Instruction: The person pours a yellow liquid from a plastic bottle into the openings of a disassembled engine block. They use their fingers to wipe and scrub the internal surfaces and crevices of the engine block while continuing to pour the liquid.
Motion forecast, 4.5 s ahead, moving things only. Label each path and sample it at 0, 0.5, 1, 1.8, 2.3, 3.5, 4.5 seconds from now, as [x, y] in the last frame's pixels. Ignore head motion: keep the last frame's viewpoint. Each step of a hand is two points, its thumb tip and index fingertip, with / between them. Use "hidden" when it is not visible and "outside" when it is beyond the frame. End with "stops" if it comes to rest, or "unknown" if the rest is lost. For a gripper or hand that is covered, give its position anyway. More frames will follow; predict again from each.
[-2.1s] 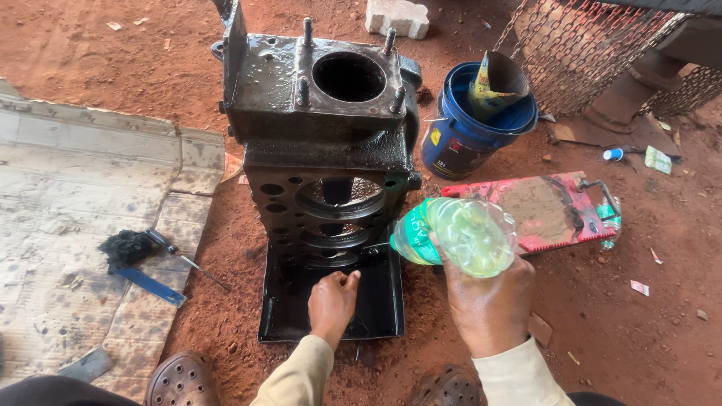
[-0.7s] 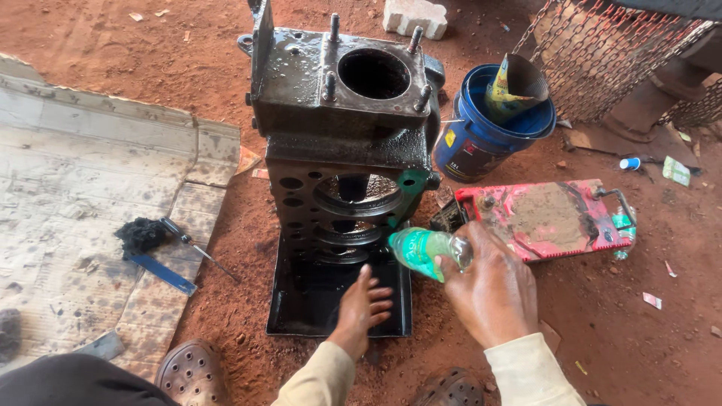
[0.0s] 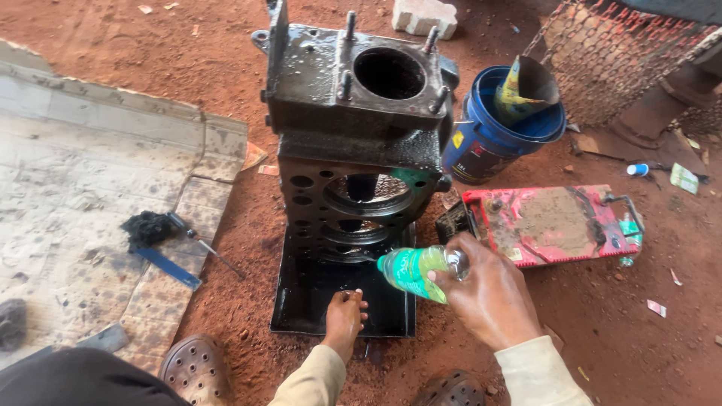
plastic bottle with green label: [424, 271] [431, 276] [420, 275] [431, 264] [443, 275] [462, 257] [452, 239]
left hand: [359, 291]/[360, 296] [355, 293]/[357, 296] [350, 295]/[357, 302] [367, 262]/[385, 274] [370, 292]/[379, 300] [394, 295]/[380, 252] [392, 283]/[378, 248]
right hand: [427, 272]/[450, 256] [438, 277]/[455, 260] [422, 278]/[442, 270] [428, 267]/[447, 265] [446, 248]/[466, 241] [480, 231]/[478, 228] [463, 216]/[462, 220]

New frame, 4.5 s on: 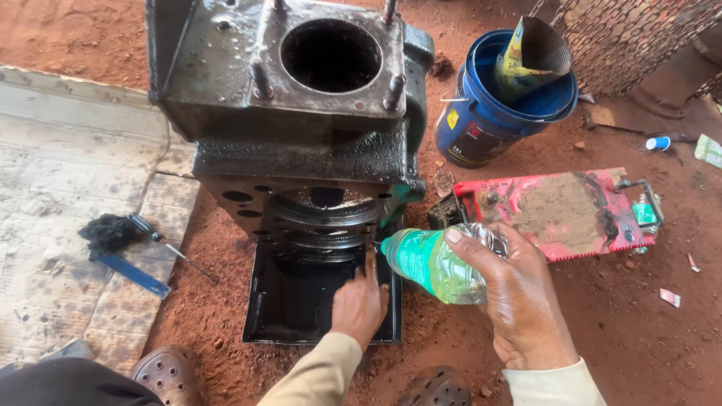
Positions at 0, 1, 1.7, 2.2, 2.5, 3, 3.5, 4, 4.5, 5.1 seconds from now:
plastic bottle with green label: [442, 262] [444, 262] [451, 268] [451, 272] [453, 261] [459, 257] [468, 260] [467, 273] [484, 252] [485, 257]
left hand: [383, 289]/[366, 249] [384, 288]/[363, 246] [378, 295]/[374, 249] [374, 283]/[371, 246] [360, 280]/[362, 242] [333, 288]/[360, 241] [359, 267]/[360, 248] [355, 305]/[344, 278] [415, 286]/[405, 240] [349, 321]/[355, 262]
right hand: [455, 235]/[457, 234] [458, 235]/[458, 235] [459, 238]/[458, 234] [459, 236]/[460, 235] [471, 236]/[467, 231] [482, 225]/[475, 226] [488, 228]/[483, 232] [473, 241]/[482, 236] [495, 247]/[491, 214] [457, 250]/[465, 243]

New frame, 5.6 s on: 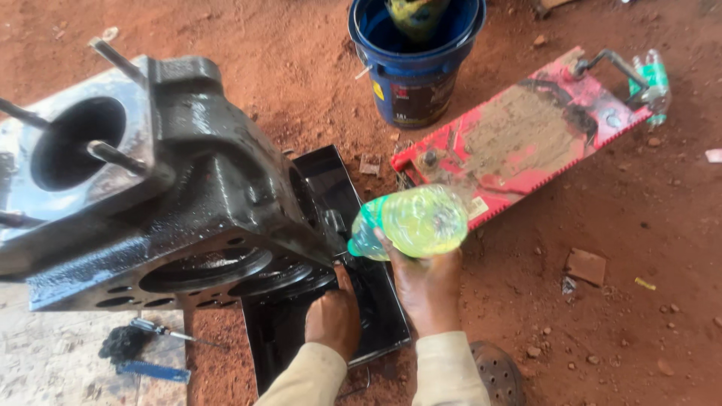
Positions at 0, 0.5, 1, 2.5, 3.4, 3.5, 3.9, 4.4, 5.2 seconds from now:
plastic bottle with green label: [408, 223] [411, 227] [405, 228] [407, 226] [417, 226] [419, 225] [426, 225] [399, 241] [240, 363]
left hand: [342, 302]/[333, 263] [332, 312]/[330, 260] [340, 305]/[337, 257] [334, 287]/[339, 253] [327, 300]/[311, 277] [322, 290]/[308, 275] [305, 284]/[310, 286] [227, 306]/[245, 294] [127, 308]/[175, 260]
right hand: [379, 232]/[395, 211] [386, 234]/[397, 221] [386, 235]/[396, 221] [380, 233]/[398, 217] [390, 232]/[405, 220] [391, 230]/[410, 216] [389, 228]/[415, 210] [363, 248]/[389, 224] [179, 339]/[164, 308]

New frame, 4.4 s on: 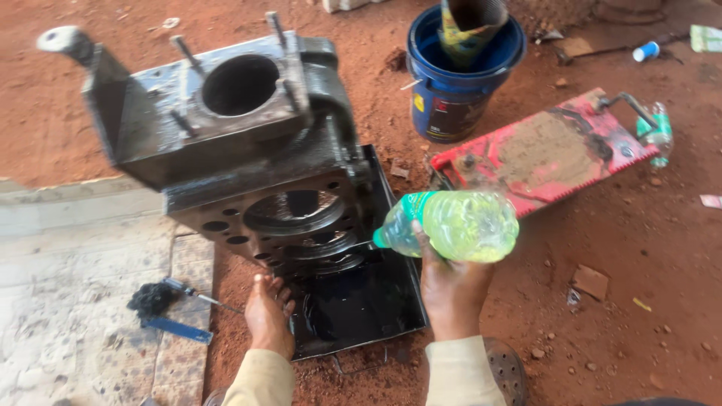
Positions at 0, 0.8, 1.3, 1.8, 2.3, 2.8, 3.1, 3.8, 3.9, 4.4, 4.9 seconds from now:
plastic bottle with green label: [447, 226] [374, 255] [282, 149] [328, 258] [405, 272] [417, 267] [415, 257] [504, 245] [515, 243] [478, 265] [430, 262]
left hand: [260, 278]/[272, 272] [209, 245]/[240, 219] [182, 255]/[202, 248] [226, 251]/[263, 247] [323, 239]/[356, 234] [318, 222]/[376, 236] [310, 208]/[350, 218] [408, 205]/[450, 207] [416, 201]/[452, 210] [380, 228]/[423, 232] [327, 221]/[388, 228]
right hand: [416, 226]/[438, 212] [308, 245]/[318, 211] [265, 206]/[226, 191] [353, 258]/[352, 182] [437, 268]/[439, 236] [480, 250]/[477, 244] [491, 238]/[479, 242] [650, 204]/[644, 207] [646, 204]/[643, 206] [627, 198]/[634, 196] [530, 215]/[543, 183]

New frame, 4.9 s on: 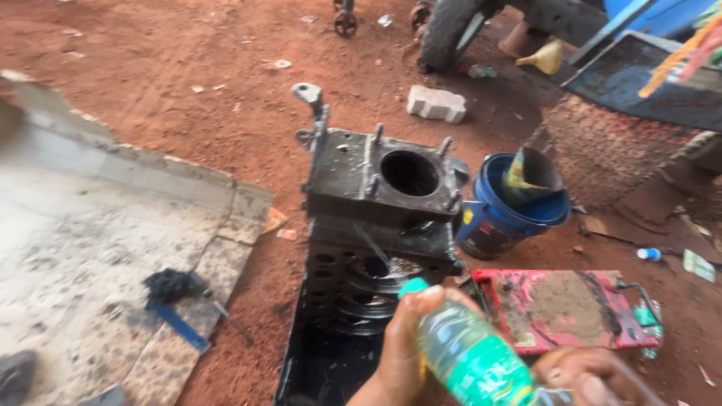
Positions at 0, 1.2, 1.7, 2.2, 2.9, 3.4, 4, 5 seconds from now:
plastic bottle with green label: [474, 354] [546, 315] [522, 271] [502, 251] [476, 287] [461, 297] [464, 293] [453, 303]
left hand: [429, 293]/[470, 317] [430, 293]/[489, 319] [287, 266]/[298, 261] [309, 214]/[306, 208] [293, 228]/[311, 233] [334, 302]/[313, 255] [332, 302]/[311, 258] [352, 317]/[328, 251]
right hand: [553, 348]/[566, 326] [530, 317]/[567, 291] [496, 283]/[564, 254] [473, 274]/[530, 235] [437, 315]/[473, 283] [434, 327]/[463, 293] [448, 310]/[465, 282] [427, 323]/[460, 284]

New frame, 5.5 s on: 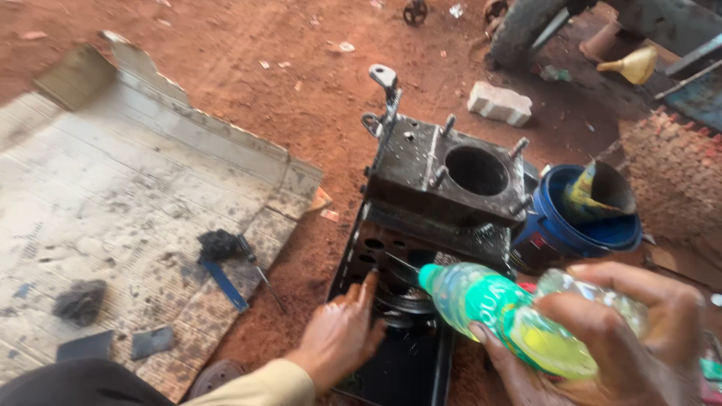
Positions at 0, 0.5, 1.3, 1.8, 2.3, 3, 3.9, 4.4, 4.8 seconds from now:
plastic bottle with green label: [523, 318] [519, 326] [618, 358] [604, 366] [654, 355] [645, 355] [609, 363] [574, 358] [543, 352]
left hand: [384, 324]/[367, 265] [389, 321]/[372, 267] [448, 350]/[446, 298] [474, 339]/[453, 286] [495, 317]/[493, 275] [504, 313]/[482, 261] [455, 344]/[439, 301] [453, 345]/[442, 297] [442, 334]/[433, 306]
right hand: [500, 343]/[543, 307] [492, 347]/[531, 313] [597, 354]/[663, 352] [577, 376]/[632, 354] [628, 356]/[714, 356] [618, 379]/[693, 356] [584, 373]/[630, 329] [555, 374]/[596, 347] [532, 363]/[573, 337]

